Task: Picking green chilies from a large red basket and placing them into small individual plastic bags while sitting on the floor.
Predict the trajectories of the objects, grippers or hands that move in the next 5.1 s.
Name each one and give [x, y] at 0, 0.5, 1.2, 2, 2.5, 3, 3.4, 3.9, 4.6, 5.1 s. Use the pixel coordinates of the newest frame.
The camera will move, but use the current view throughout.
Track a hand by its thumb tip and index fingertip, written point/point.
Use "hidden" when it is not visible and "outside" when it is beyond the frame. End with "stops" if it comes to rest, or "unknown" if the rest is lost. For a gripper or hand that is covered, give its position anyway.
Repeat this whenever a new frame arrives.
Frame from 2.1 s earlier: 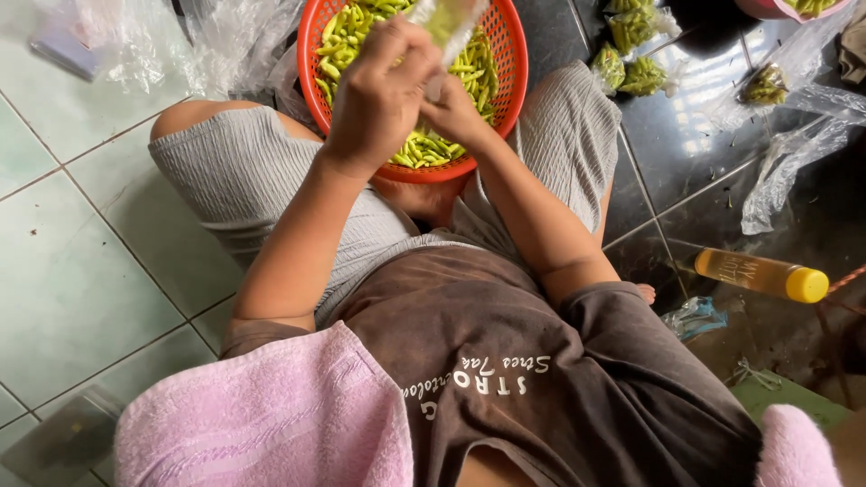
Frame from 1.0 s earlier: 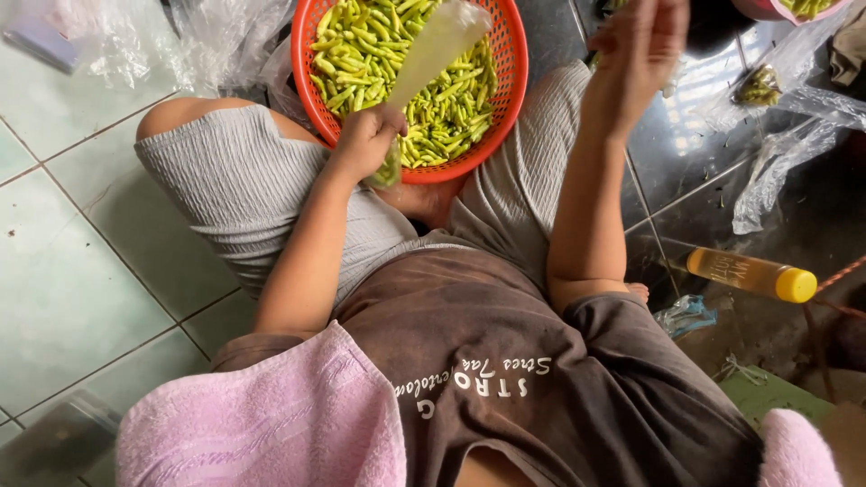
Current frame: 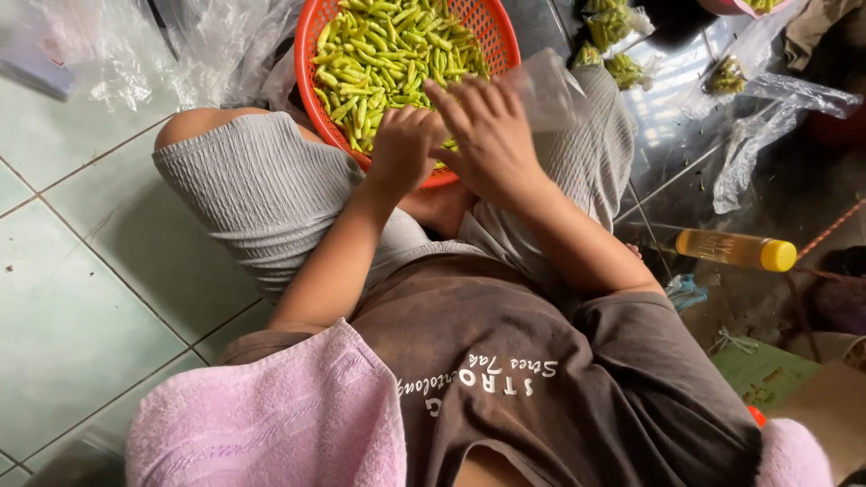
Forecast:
small plastic bag of green chilies: [444, 142] [645, 157] [715, 198] [401, 119] [390, 105] [402, 140] [418, 121] [412, 143] [406, 149] [414, 137]
red plastic basket of chilies: [409, 73] [400, 84] [396, 73] [386, 66] stops
left hand: [437, 139]/[436, 128] [437, 179]/[439, 173] [431, 174]/[432, 168] [400, 143]/[424, 143] [405, 138]/[407, 156] [389, 134]/[385, 133] [395, 138]/[407, 125] [401, 136]/[406, 124] [397, 130]/[406, 124] [397, 122]/[399, 108]
right hand: [432, 150]/[431, 77] [707, 139]/[710, 126] [815, 228]/[828, 208] [419, 200]/[422, 184] [423, 163]/[433, 162] [410, 122]/[406, 124] [412, 109]/[400, 104] [413, 107]/[411, 120] [403, 128]/[403, 114] [409, 119]/[425, 99]

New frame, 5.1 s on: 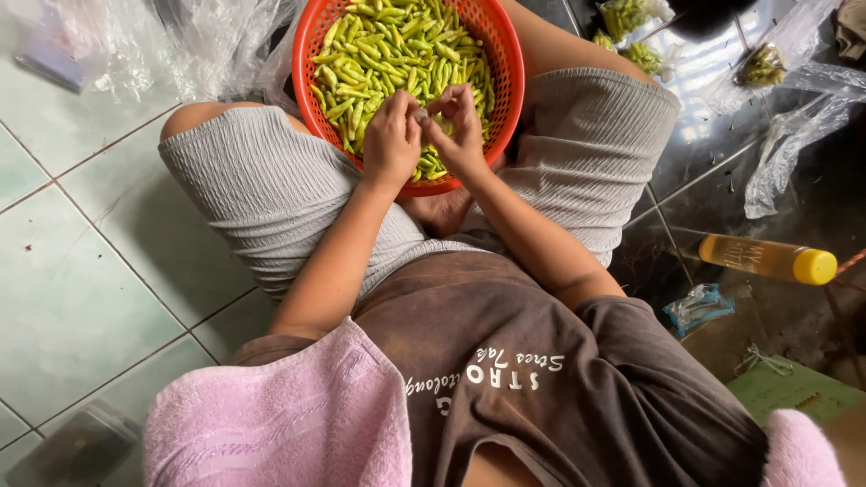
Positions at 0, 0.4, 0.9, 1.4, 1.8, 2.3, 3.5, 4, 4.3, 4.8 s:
small plastic bag of green chilies: [426, 138] [430, 132] [430, 146] [427, 164] [593, 16] hidden hidden hidden hidden hidden
small clear plastic bag: hidden hidden hidden hidden hidden hidden [343, 41] [433, 81] [388, 69] [393, 49]
left hand: [410, 122]/[412, 108] [420, 117]/[418, 109] [422, 130]/[418, 124] [416, 118]/[412, 122] [241, 1]/outside [318, 168]/[312, 173] [362, 113]/[377, 88] [435, 127]/[394, 46] [389, 114]/[383, 105] [427, 129]/[425, 111]
right hand: [421, 120]/[439, 100] [436, 119]/[451, 91] [427, 118]/[437, 103] [421, 123]/[420, 142] [629, 29]/[604, 12] [651, 24]/[638, 4] [501, 62]/[467, 43] [450, 87]/[454, 80] [396, 171]/[409, 80] [439, 103]/[440, 83]

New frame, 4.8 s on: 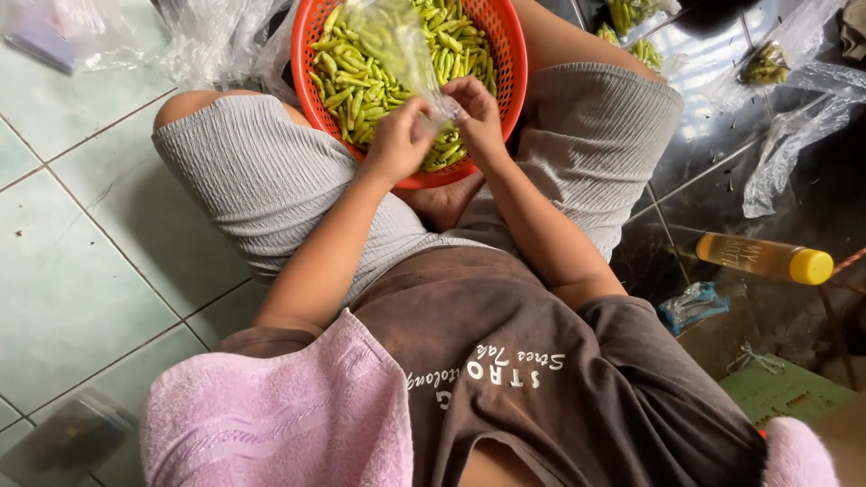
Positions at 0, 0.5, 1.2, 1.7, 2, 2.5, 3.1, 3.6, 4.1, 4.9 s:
small clear plastic bag: [401, 54] [395, 91] [402, 101] [415, 111] [418, 113] [420, 109] [430, 119] [405, 77] [393, 73] [419, 86]
left hand: [431, 134]/[430, 116] [439, 139]/[423, 139] [387, 112]/[385, 109] [401, 102]/[406, 106] [418, 116]/[406, 102] [412, 109]/[416, 95] [421, 142]/[426, 140] [395, 102]/[400, 93] [391, 106]/[396, 92] [418, 106]/[418, 97]
right hand: [444, 109]/[446, 89] [440, 108]/[451, 108] [410, 135]/[417, 110] [427, 121]/[429, 104] [426, 120]/[423, 101] [433, 120]/[421, 100] [440, 121]/[430, 109] [436, 103]/[438, 57] [443, 110]/[438, 83] [445, 98]/[436, 76]

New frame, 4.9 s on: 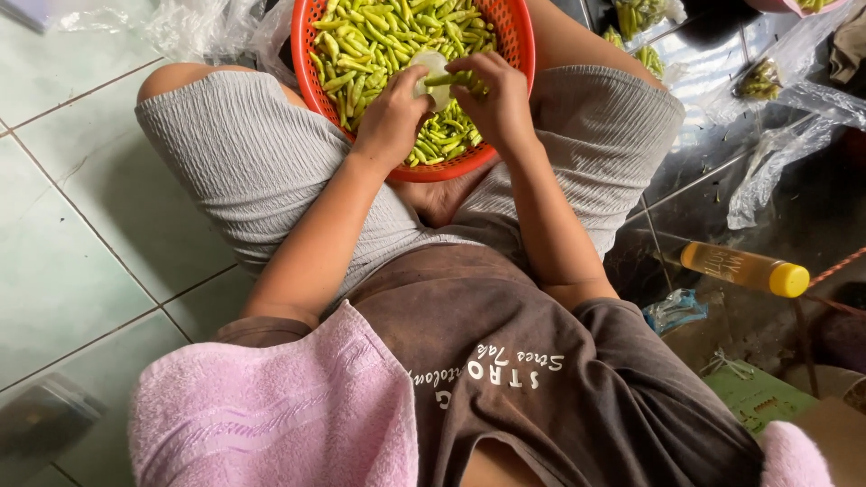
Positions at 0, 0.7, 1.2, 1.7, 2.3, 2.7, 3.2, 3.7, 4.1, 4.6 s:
left hand: [427, 98]/[426, 89] [435, 103]/[433, 77] [434, 110]/[435, 112] [432, 112]/[436, 116] [439, 115]/[443, 117] [441, 117]/[444, 121] [441, 113]/[445, 116] [430, 113]/[439, 112] [419, 104]/[429, 92] [426, 96]/[427, 89]
right hand: [456, 92]/[449, 68] [452, 96]/[456, 69] [439, 85]/[433, 62] [451, 79]/[447, 67] [475, 64]/[478, 53] [449, 88]/[459, 71] [449, 103]/[449, 76] [457, 98]/[460, 74] [463, 145]/[470, 77] [459, 154]/[443, 87]

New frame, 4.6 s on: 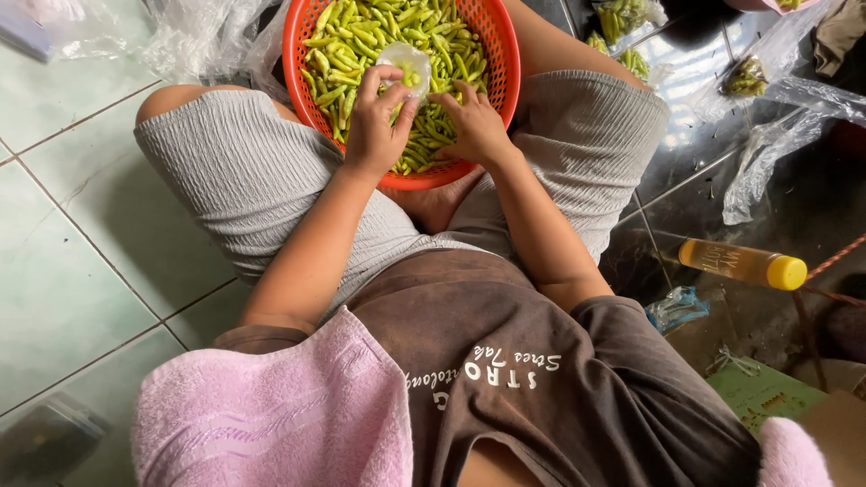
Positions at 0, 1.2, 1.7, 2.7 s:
few green chilies: hidden [474, 80] [424, 83] [424, 95]
left hand: [413, 101]/[414, 94] [403, 110]/[405, 92] [413, 106]/[412, 96] [420, 115]/[422, 119]
right hand: [451, 157]/[432, 92] [466, 86]/[471, 67] [432, 94]/[428, 63] [426, 98]/[428, 90]

